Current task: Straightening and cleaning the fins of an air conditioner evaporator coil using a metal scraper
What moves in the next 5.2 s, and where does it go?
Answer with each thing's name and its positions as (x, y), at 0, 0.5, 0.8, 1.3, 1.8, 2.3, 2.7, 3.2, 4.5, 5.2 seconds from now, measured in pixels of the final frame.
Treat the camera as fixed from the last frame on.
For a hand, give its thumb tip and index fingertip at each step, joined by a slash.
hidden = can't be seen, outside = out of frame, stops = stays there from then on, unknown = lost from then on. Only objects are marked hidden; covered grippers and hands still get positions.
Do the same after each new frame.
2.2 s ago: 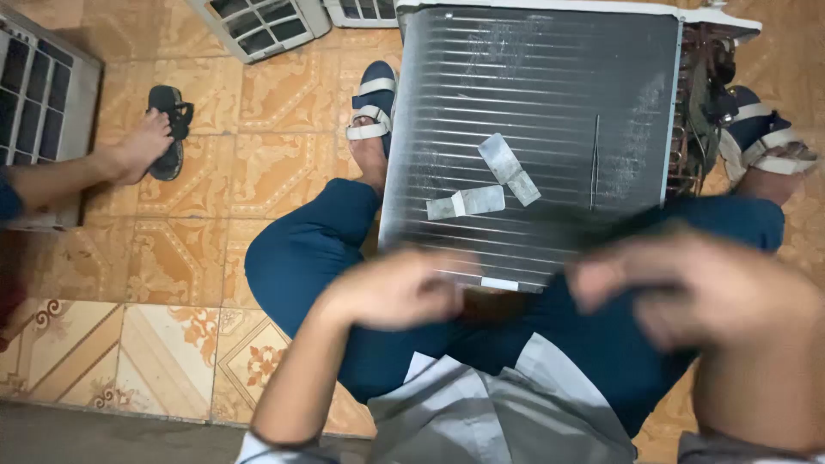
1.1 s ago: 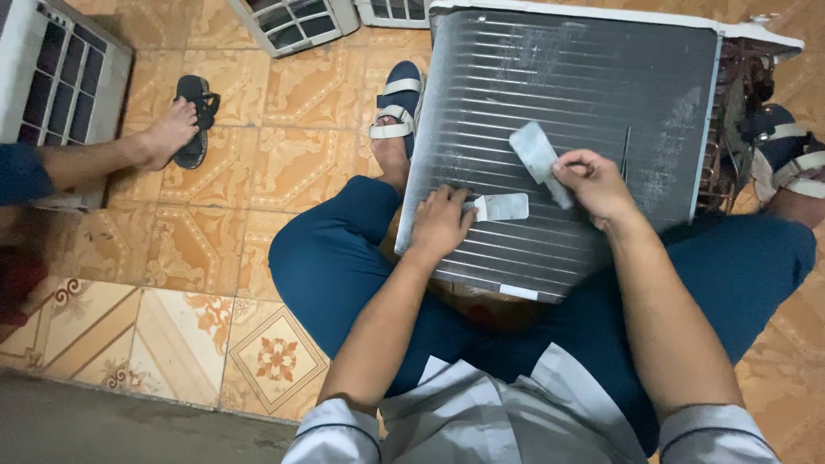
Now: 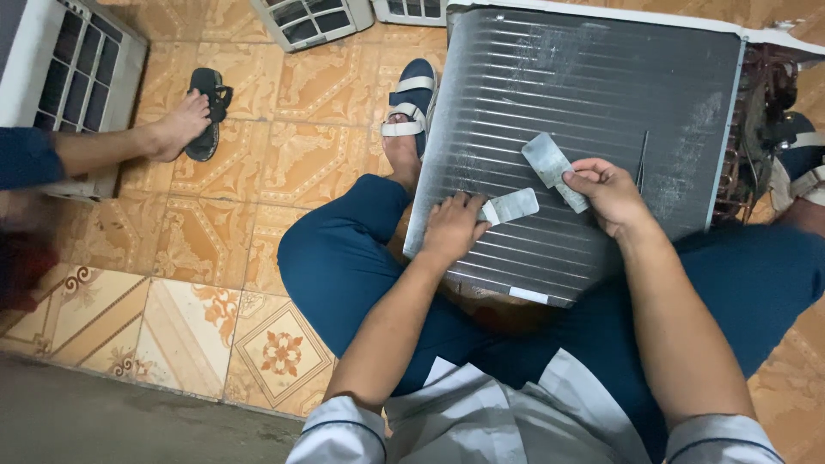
flat metal scraper: (556, 171) (552, 173) (554, 171) (547, 177) (542, 180) (541, 183) (547, 179) (546, 177) (527, 174) (520, 176)
flat metal scraper: (501, 209) (500, 208) (502, 205) (501, 209) (502, 208) (504, 210) (502, 207) (504, 204) (470, 170) (470, 168)
left hand: (487, 224)/(482, 200) (486, 221)/(482, 201) (486, 222)/(482, 201) (486, 224)/(483, 201) (483, 222)/(484, 197) (483, 223)/(482, 193) (481, 224)/(478, 202) (484, 224)/(480, 204) (463, 188)/(458, 189) (463, 189)/(455, 183)
right hand: (565, 176)/(574, 166) (564, 180)/(573, 169) (565, 182)/(573, 171) (557, 186)/(563, 171) (552, 190)/(557, 172) (550, 193)/(555, 176) (557, 186)/(562, 177) (555, 184)/(561, 174) (530, 179)/(532, 181) (526, 183)/(524, 185)

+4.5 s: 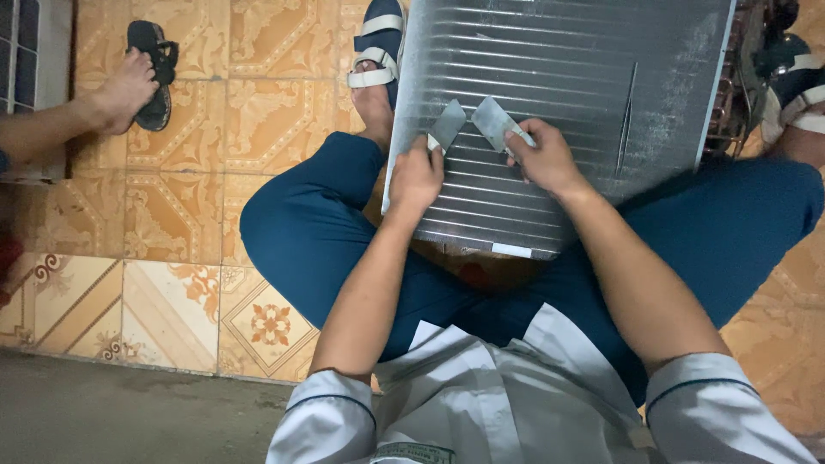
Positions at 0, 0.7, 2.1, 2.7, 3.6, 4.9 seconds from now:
flat metal scraper: (503, 129) (496, 131) (531, 125) (539, 120) stops
flat metal scraper: (443, 129) (443, 127) (494, 163) stops
smartphone: hidden hidden hidden hidden (275, 237) (350, 330)
left hand: (437, 150)/(432, 151) (436, 151)/(429, 145) (271, 292)/(268, 288) (335, 332)/(329, 318) (294, 256)/(281, 235) (329, 284)/(343, 291)
right hand: (508, 135)/(509, 137) (503, 139)/(501, 142) (561, 126)/(568, 113) (571, 121)/(579, 106) (568, 123)/(570, 114) (559, 129)/(561, 124)

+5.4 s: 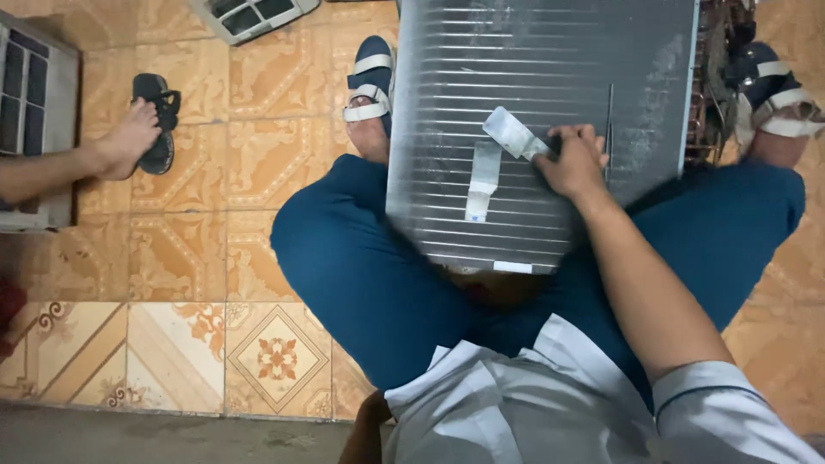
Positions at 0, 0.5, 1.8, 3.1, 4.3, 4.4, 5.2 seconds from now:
flat metal scraper: (518, 138) (525, 148) (543, 107) (456, 161) (457, 138) (465, 135) (471, 140)
flat metal scraper: (482, 182) (482, 182) (447, 160) (417, 153) (413, 139) (411, 139) (424, 149)
left hand: (354, 338)/(365, 341) (324, 337)/(339, 337) (440, 183)/(434, 178) (408, 169)/(405, 167) (405, 152)/(404, 154) (403, 153)/(402, 155) (414, 163)/(411, 165)
right hand: (540, 159)/(551, 138) (548, 170)/(550, 161) (543, 139)/(547, 126) (461, 172)/(461, 179) (456, 158)/(457, 159) (468, 149)/(467, 155) (463, 162)/(472, 157)

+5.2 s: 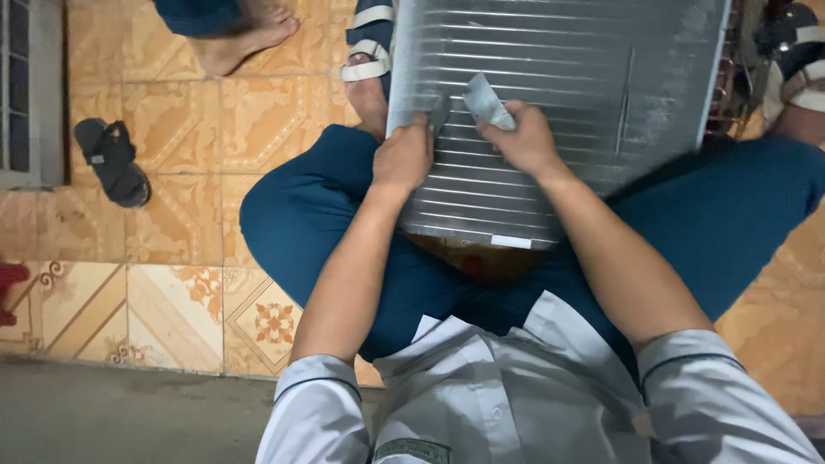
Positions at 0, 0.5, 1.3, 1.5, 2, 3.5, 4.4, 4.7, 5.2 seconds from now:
flat metal scraper: (490, 106) (498, 103) (514, 113) (513, 107) (506, 108) (501, 115) stops
flat metal scraper: (438, 113) (441, 111) (452, 115) (456, 113) (457, 113) (459, 113) stops
left hand: (428, 129)/(424, 132) (430, 127)/(426, 128) (441, 128)/(438, 125) (445, 127)/(440, 121) (447, 128)/(442, 118) (449, 129)/(444, 126) (448, 132)/(445, 123) (445, 133)/(444, 121) (453, 134)/(454, 125)
right hand: (480, 129)/(490, 124) (485, 137)/(501, 116) (516, 137)/(532, 109) (523, 137)/(532, 101) (516, 138)/(523, 104) (505, 140)/(518, 114) (503, 139)/(518, 114) (504, 141)/(515, 115) (499, 147)/(509, 123)

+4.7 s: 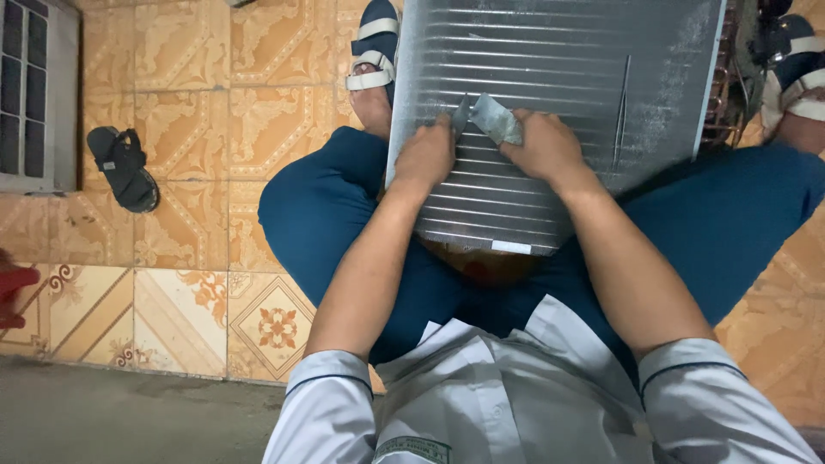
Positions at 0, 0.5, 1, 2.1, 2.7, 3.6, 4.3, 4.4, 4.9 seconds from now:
flat metal scraper: (499, 121) (497, 125) (495, 131) (515, 134) (516, 146) (515, 146) (478, 105) (549, 102) (599, 117)
flat metal scraper: (460, 117) (465, 118) (464, 124) (469, 134) (485, 157) (494, 162) (488, 141) stops
left hand: (446, 138)/(445, 126) (454, 139)/(455, 130) (456, 144)/(455, 132) (459, 152)/(454, 150) (468, 174)/(468, 166) (474, 175)/(474, 167) (465, 161)/(459, 163) (467, 158)/(466, 145) (472, 155)/(470, 145)
right hand: (504, 146)/(515, 120) (500, 152)/(509, 128) (494, 158)/(507, 137) (514, 156)/(530, 139) (520, 170)/(538, 144) (527, 169)/(537, 154) (498, 154)/(502, 109) (550, 148)/(567, 98) (599, 138)/(609, 135)

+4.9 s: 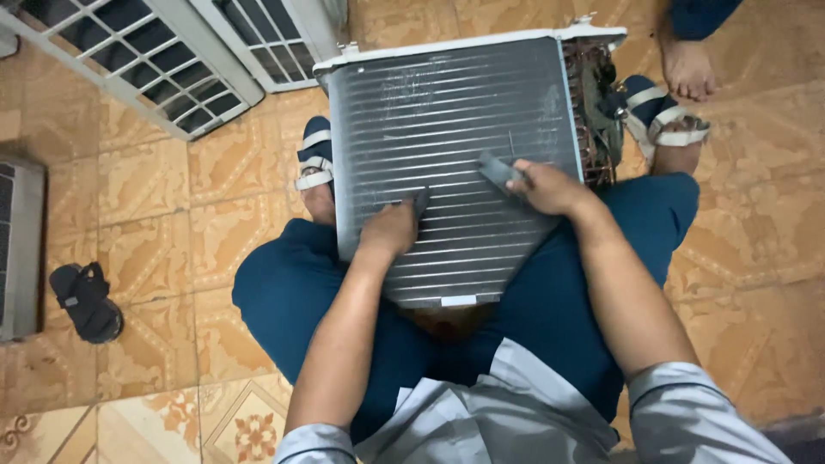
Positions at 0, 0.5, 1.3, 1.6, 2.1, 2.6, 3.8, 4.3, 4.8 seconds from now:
flat metal scraper: (503, 174) (507, 164) (520, 202) (519, 207) (504, 211) (497, 223) (425, 189) (422, 191) (439, 199)
flat metal scraper: (420, 204) (395, 209) (471, 216) (440, 212) (445, 204) (398, 190) (386, 195) (389, 200) (374, 193)
left hand: (408, 220)/(406, 212) (387, 226)/(378, 211) (455, 240)/(460, 216) (434, 239)/(447, 244) (433, 224)/(438, 234) (401, 220)/(401, 222) (382, 213)/(376, 200) (383, 218)/(376, 201) (376, 213)/(366, 198)
right hand: (506, 190)/(515, 186) (514, 176)/(518, 174) (528, 211)/(537, 197) (529, 212)/(531, 207) (513, 218)/(514, 212) (502, 227)/(506, 222) (424, 209)/(430, 176) (422, 208)/(432, 178) (442, 216)/(453, 194)

